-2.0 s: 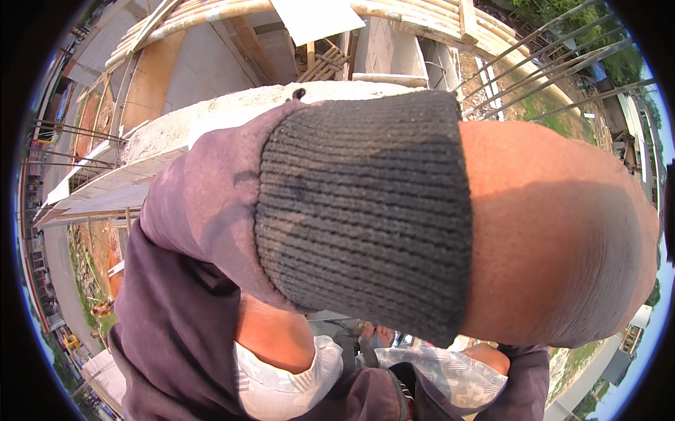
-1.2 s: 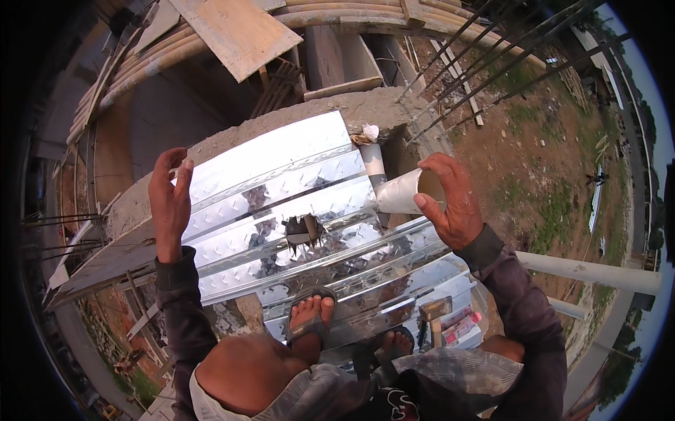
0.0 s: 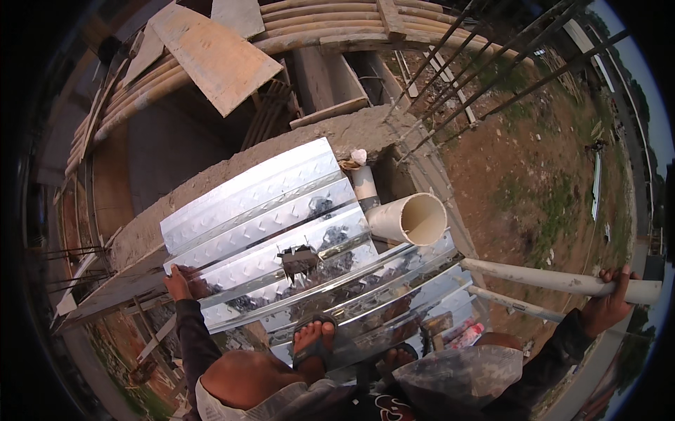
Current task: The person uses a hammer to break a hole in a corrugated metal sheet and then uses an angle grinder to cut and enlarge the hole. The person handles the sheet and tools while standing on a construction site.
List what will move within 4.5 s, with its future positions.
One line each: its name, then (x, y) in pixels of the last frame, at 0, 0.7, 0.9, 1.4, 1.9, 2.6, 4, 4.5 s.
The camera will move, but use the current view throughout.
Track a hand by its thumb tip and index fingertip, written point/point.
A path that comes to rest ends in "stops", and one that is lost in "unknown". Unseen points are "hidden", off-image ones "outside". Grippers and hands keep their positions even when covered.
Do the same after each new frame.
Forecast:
left hand: (172, 262)/(178, 269) (202, 210)/(191, 199) (218, 221)/(210, 209) (228, 231)/(221, 221) (233, 232)/(227, 225) (305, 215)/(315, 199) (337, 204)/(353, 181) (339, 203)/(349, 181)

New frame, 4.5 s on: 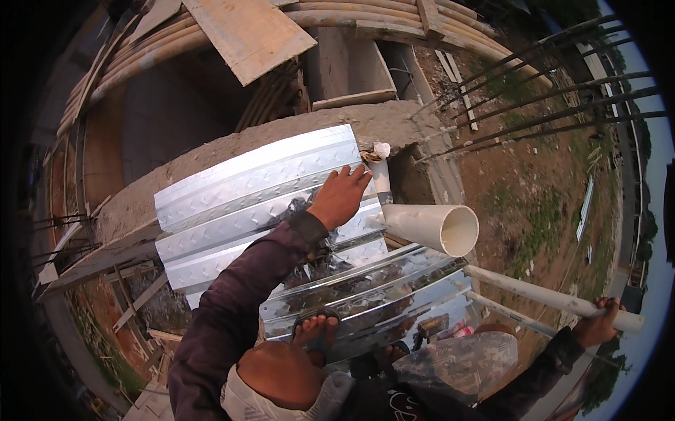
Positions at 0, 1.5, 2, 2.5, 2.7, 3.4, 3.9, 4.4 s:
corrugated metal sheet with jagged hole: (266, 207) (267, 213) (276, 213) (270, 217) (275, 225) (271, 212) (248, 202) (229, 203)
left hand: (354, 196)/(368, 174) (322, 169)/(338, 154) (316, 160)/(326, 145) (170, 262)/(157, 252) (159, 256)/(146, 239) (195, 275)/(180, 272) (177, 274)/(183, 272) (176, 281)/(180, 288)
right hand: (616, 298)/(616, 303) (615, 297)/(616, 301) (615, 297)/(615, 301) (614, 293)/(612, 294) (613, 283)/(612, 281) (613, 274)/(615, 272) (475, 371)/(478, 368) (447, 384)/(443, 387)

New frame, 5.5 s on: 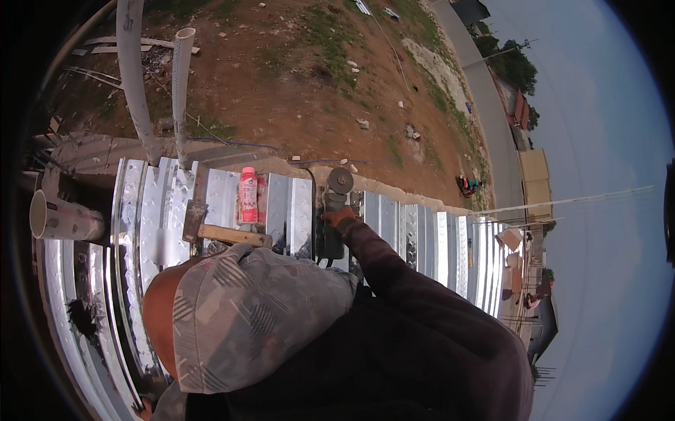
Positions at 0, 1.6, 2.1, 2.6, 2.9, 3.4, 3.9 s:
corrugated metal sheet with jagged hole: (79, 326) hidden (80, 359) (105, 336) (108, 333) (116, 349) hidden
angle grinder: (334, 213) hidden hidden hidden hidden (327, 179) hidden

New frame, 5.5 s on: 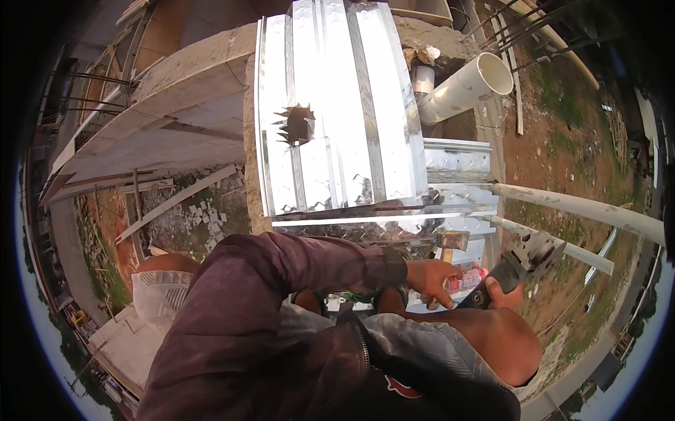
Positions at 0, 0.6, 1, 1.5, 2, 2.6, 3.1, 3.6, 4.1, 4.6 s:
corrugated metal sheet with jagged hole: (335, 116) (335, 116) (335, 116) (335, 116) (337, 102) (343, 106) (332, 97) stops
angle grinder: (508, 274) (487, 226) (486, 220) (479, 213) (506, 220) (488, 219) (469, 217) (447, 208) stops
left hand: (443, 302)/(451, 279) (440, 286)/(452, 266) (431, 280)/(443, 245) (411, 275)/(425, 250) (270, 156)/(265, 166) (288, 159)/(289, 160) (294, 156)/(288, 150) stops
right hand: (483, 278)/(494, 260) (490, 239)/(475, 214) (493, 226)/(478, 207) (486, 216)/(475, 201) (511, 217)/(499, 208) (484, 218)/(486, 205) (465, 220)/(470, 197) (435, 213)/(445, 181) (434, 213)/(443, 182) (431, 215)/(437, 184)

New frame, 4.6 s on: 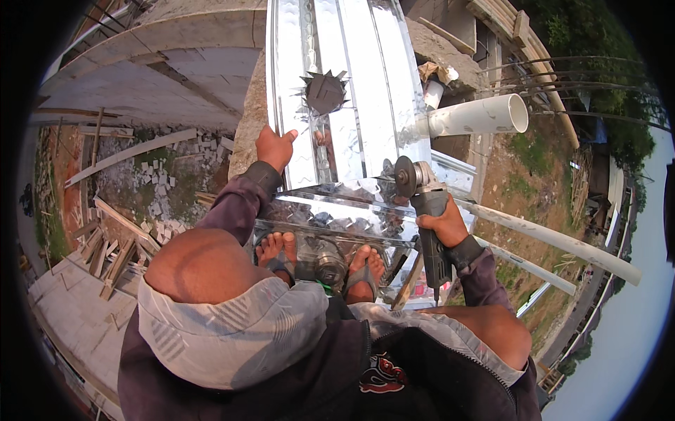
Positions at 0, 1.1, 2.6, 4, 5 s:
angle grinder: (428, 218) (428, 213) (430, 205) (429, 202) (467, 224)
left hand: (295, 132)/(282, 128) (293, 132)/(282, 128) (298, 131)/(282, 130) (297, 132)/(283, 129) (259, 125)/(266, 103)
right hand: (419, 220)/(427, 194) (418, 215)/(429, 192) (419, 210)/(431, 186) (417, 206)/(430, 183) (460, 228)/(468, 211)

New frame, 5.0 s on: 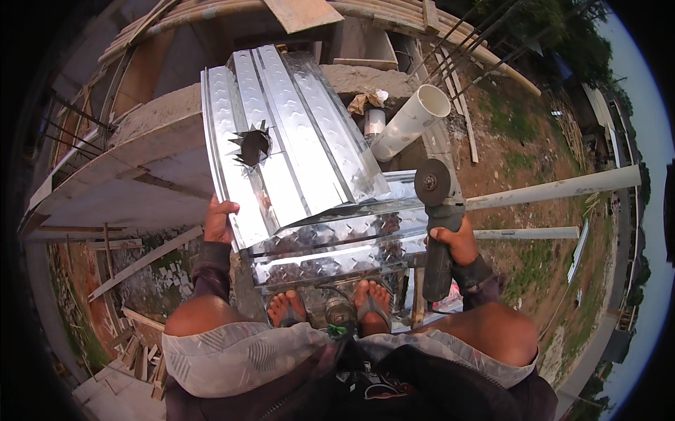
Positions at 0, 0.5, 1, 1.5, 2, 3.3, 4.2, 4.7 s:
corrugated metal sheet with jagged hole: (287, 145) (272, 159) (288, 172) (284, 174) (275, 178) (279, 211) (287, 156) (296, 138)
angle grinder: (442, 223) (453, 229) (464, 234) (473, 259) (475, 268) (438, 228) (449, 206) (451, 214)
left hand: (235, 208)/(235, 189) (268, 237)/(257, 212) (291, 266)/(286, 269) (246, 96)/(235, 89) (191, 103)/(181, 124) (227, 174)/(217, 159) (280, 93)/(284, 75) (297, 85)/(307, 63)
right hand: (436, 230)/(440, 211) (451, 233)/(450, 222) (461, 235)/(462, 223) (472, 263)/(475, 247) (475, 273)/(478, 259) (437, 235)/(440, 217) (440, 222)/(448, 188) (443, 231)/(450, 196)

